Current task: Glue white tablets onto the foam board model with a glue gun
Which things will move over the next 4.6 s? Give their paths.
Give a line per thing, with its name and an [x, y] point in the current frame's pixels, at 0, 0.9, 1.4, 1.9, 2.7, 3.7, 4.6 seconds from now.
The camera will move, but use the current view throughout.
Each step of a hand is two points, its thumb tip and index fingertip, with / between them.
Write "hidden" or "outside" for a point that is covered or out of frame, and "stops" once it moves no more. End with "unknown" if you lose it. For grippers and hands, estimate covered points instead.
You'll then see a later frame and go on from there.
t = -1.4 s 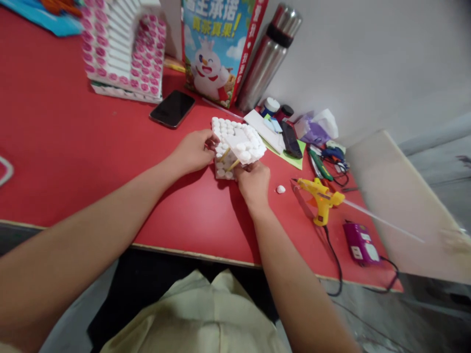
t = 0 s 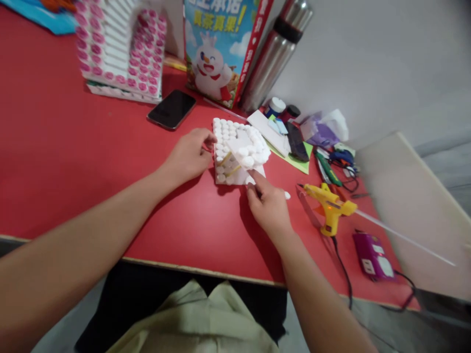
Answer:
yellow hot glue gun: [330, 204] [330, 204] [330, 204] [330, 204] [330, 204] [330, 204] [348, 214]
left hand: [204, 155]/[216, 145] [255, 232]/[251, 243] [271, 228]/[268, 237] [267, 220]/[266, 231] [296, 208]/[286, 198] [304, 207]/[297, 198] [285, 192]/[288, 184]
right hand: [251, 186]/[245, 171] [331, 212]/[317, 202] unknown

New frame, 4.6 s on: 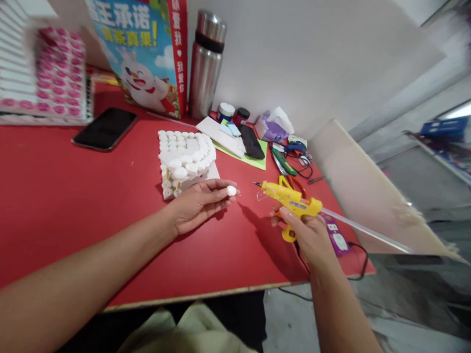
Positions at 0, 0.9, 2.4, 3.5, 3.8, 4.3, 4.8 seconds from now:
white round tablet: [231, 190] [231, 192] [231, 190] [236, 203] [235, 209] [234, 231] [227, 242]
yellow hot glue gun: [291, 202] [285, 211] [286, 213] [278, 190] stops
left hand: [230, 194]/[232, 186] [231, 195]/[232, 187] [229, 193]/[229, 185] [240, 206]/[240, 193] [241, 213]/[244, 196] [232, 234]/[255, 206] [225, 246]/[254, 212]
right hand: [279, 207]/[273, 214] [269, 217]/[270, 238] [268, 218]/[276, 243] [274, 199]/[276, 193] [287, 220]/[294, 203] [244, 243]/[234, 228] [233, 247]/[223, 242]

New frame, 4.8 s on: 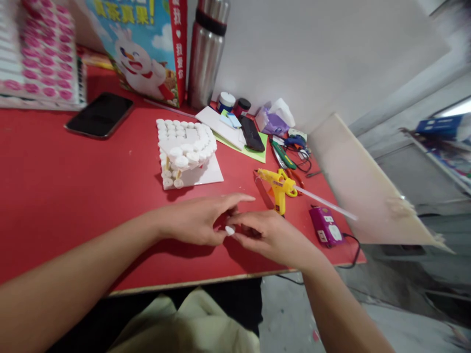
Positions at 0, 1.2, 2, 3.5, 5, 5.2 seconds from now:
left hand: [226, 235]/[256, 203] [151, 166]/[158, 162] [155, 168]/[160, 162] stops
right hand: [234, 236]/[224, 231] [191, 176]/[192, 174] [195, 178]/[185, 172] [187, 175]/[184, 174] stops

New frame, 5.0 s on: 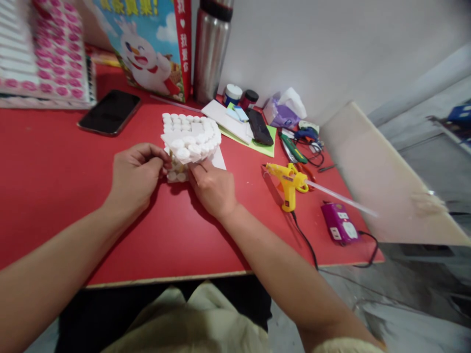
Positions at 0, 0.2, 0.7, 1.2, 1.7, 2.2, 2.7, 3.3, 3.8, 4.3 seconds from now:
white tablet-covered foam board model: [191, 145] [191, 145] [191, 145] [192, 145] [192, 145] [192, 145] [192, 145] [193, 145] [169, 139] [169, 139]
left hand: [162, 164]/[168, 159] [162, 164]/[168, 160] [159, 163]/[165, 157] [156, 163]/[160, 158] [163, 182]/[177, 185] [152, 162]/[162, 163] [157, 163]/[161, 154] [157, 167]/[157, 156] [123, 153]/[116, 140] [238, 198]/[239, 208]
right hand: [192, 169]/[191, 169] [191, 169]/[192, 170] [195, 175]/[193, 167] [205, 177]/[197, 164] [225, 214]/[236, 182] [243, 271]/[244, 222] [301, 277]/[304, 250] [220, 185]/[220, 161] [202, 189]/[203, 161] [393, 206]/[381, 152]

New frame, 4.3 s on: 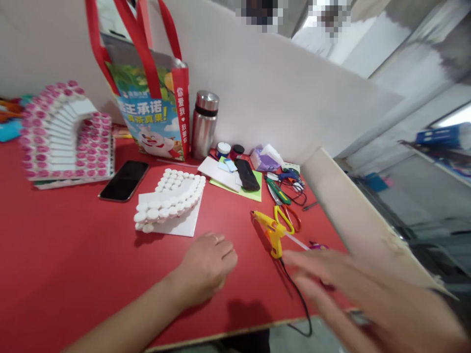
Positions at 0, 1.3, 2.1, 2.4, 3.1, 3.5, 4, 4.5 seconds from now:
white tissue sheet: [272, 153] [281, 157] [282, 152] [216, 242] [226, 240] stops
purple tissue pack: [263, 161] [263, 161] [263, 161] [263, 161] [263, 161] [269, 164] [265, 174] [263, 173]
left hand: [227, 256]/[228, 267] [215, 241]/[214, 247] [228, 236]/[226, 217] [230, 242]/[217, 205] [225, 230]/[230, 221] [227, 230]/[231, 229] stops
right hand: [307, 292]/[289, 262] [285, 152]/[280, 153] [290, 142]/[283, 144] [222, 229]/[213, 242] [262, 166]/[263, 160] [272, 159]/[270, 159] [269, 169]/[263, 170] [271, 172]/[265, 173]

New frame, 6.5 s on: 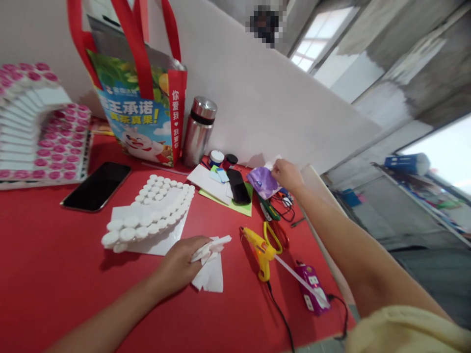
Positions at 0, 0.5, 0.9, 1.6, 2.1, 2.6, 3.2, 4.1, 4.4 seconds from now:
white tissue sheet: [210, 263] [209, 262] [210, 263] [210, 255] [209, 257] [208, 260] [213, 268] [212, 273] [212, 273]
white tissue sheet: [271, 166] [277, 160] [274, 157] [304, 126] [204, 222] [208, 224] [212, 224] stops
purple tissue pack: [263, 181] [266, 178] [259, 177] [259, 177] [259, 177] [259, 177] [259, 177] [254, 171] [251, 167]
left hand: [215, 251]/[219, 251] [214, 251]/[218, 251] [214, 252]/[218, 251] [211, 246]/[214, 236] unknown
right hand: [277, 170]/[274, 170] [283, 163]/[281, 163] [284, 154]/[283, 152] [325, 126]/[332, 121] [210, 239]/[204, 238] [285, 284]/[269, 274] [261, 169]/[263, 163] [253, 181]/[255, 175] [250, 176]/[250, 170]

